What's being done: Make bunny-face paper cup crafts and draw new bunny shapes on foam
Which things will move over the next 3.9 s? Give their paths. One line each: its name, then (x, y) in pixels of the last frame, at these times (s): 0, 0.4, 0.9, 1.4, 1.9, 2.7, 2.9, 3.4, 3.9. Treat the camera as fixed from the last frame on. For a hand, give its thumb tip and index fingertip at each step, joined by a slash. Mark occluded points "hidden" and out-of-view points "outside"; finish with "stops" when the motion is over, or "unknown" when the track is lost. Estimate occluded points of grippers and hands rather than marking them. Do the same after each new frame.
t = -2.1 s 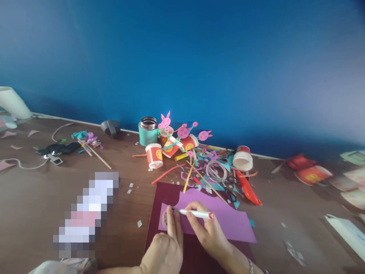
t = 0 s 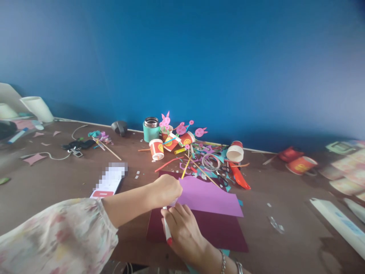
white marker with red end: (167, 228) (179, 227) (190, 214) (196, 201) (203, 193) (209, 189) (209, 189) (208, 189) (205, 197)
small clear tape roll: hidden hidden hidden hidden (173, 195) (185, 198) stops
left hand: (170, 194)/(168, 200) (168, 194)/(167, 200) (169, 195)/(167, 200) (168, 196)/(167, 202) (171, 195)/(168, 196) (182, 208)/(187, 178) (181, 208)/(184, 178) (180, 210)/(186, 181) (181, 209)/(186, 179)
right hand: (169, 221)/(162, 214) (177, 223)/(170, 220) (185, 213)/(179, 210) (190, 200)/(185, 200) (201, 190)/(194, 191) (209, 186)/(204, 185) (209, 186)/(204, 185) (208, 187)/(202, 187) (199, 195)/(196, 195)

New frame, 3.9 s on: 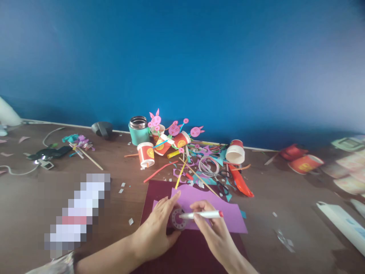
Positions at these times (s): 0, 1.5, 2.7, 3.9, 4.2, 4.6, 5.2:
white marker with red end: (202, 215) (181, 208) (210, 198) (209, 203) (213, 202) (209, 241) (194, 249)
small clear tape roll: (179, 219) (175, 219) (179, 219) (191, 220) (191, 221) (190, 220) (188, 219)
left hand: (174, 229)/(180, 193) (173, 228)/(179, 192) (172, 227)/(180, 191) (183, 230)/(188, 195) stops
right hand: (195, 214)/(191, 213) (183, 212)/(179, 215) (208, 194)/(206, 196) (208, 199)/(207, 204) (210, 199)/(209, 206) (202, 231)/(198, 235) (196, 238)/(189, 235)

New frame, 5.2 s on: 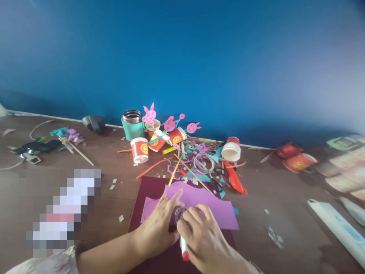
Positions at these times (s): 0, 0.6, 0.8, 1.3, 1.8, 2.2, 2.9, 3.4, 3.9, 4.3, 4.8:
white marker with red end: (184, 246) (193, 206) (199, 226) (215, 204) (206, 178) (210, 179) (203, 177) (209, 173) (211, 221) stops
small clear tape roll: (180, 216) (182, 218) (181, 218) (183, 217) (150, 183) (146, 180) stops
red marker cap: hidden hidden hidden hidden hidden hidden (187, 176) (184, 180) (184, 182) stops
left hand: (174, 227)/(183, 192) (175, 227)/(182, 191) (176, 226)/(183, 192) (176, 228)/(181, 190) (150, 188)/(151, 164) (183, 176)/(188, 175) (189, 178)/(189, 180) (185, 181)/(185, 181) (185, 184)/(184, 184) stops
right hand: (187, 235)/(180, 232) (189, 209)/(192, 217) (191, 221)/(191, 228) (208, 200)/(207, 209) (211, 175)/(206, 177) (210, 171)/(211, 183) (208, 171)/(208, 181) (216, 170)/(207, 170) (202, 215)/(206, 224) (202, 217)/(206, 226) (200, 214)/(205, 224)

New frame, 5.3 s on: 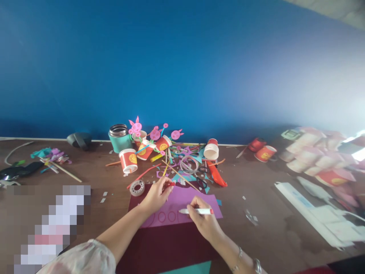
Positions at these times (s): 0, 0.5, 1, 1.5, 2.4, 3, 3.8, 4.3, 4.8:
white marker with red end: (196, 211) (197, 212) (200, 213) (203, 212) (202, 213) (202, 209) (205, 211) (205, 213) (198, 217)
right hand: (188, 205)/(194, 213) (189, 206)/(195, 213) (192, 209)/(197, 216) (197, 209)/(198, 215) (195, 211)/(198, 215) (194, 204)/(200, 211) (199, 208)/(203, 213) (198, 210)/(200, 215) (191, 214)/(195, 219)

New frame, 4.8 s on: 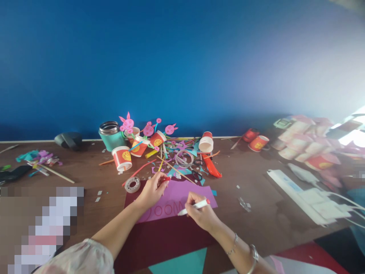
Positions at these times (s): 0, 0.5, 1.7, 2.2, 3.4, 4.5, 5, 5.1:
white marker with red end: (193, 208) (192, 205) (199, 204) (197, 203) (199, 201) (198, 202) (199, 201) (194, 203)
right hand: (187, 206)/(190, 210) (185, 202)/(190, 208) (193, 202)/(196, 206) (191, 202)/(194, 206) (193, 199)/(196, 203) (192, 200)/(195, 205) (191, 198)/(194, 204) (187, 199)/(192, 205)

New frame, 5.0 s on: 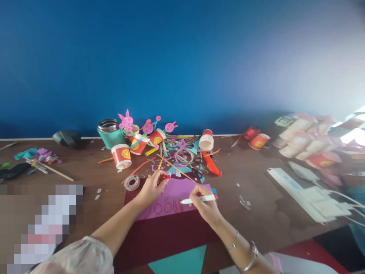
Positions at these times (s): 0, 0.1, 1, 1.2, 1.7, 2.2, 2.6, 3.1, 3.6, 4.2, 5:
white marker with red end: (199, 199) (194, 201) (193, 201) (192, 203) (193, 203) (192, 203) (193, 203) (194, 197) (187, 204) stops
right hand: (191, 196)/(194, 202) (187, 197)/(192, 203) (185, 199)/(191, 204) (186, 201)/(191, 206) (187, 201)/(192, 206) (185, 201)/(191, 206) (186, 201)/(190, 205) (186, 192)/(192, 201) (176, 200)/(182, 204) (176, 201)/(183, 206) (178, 199)/(184, 205)

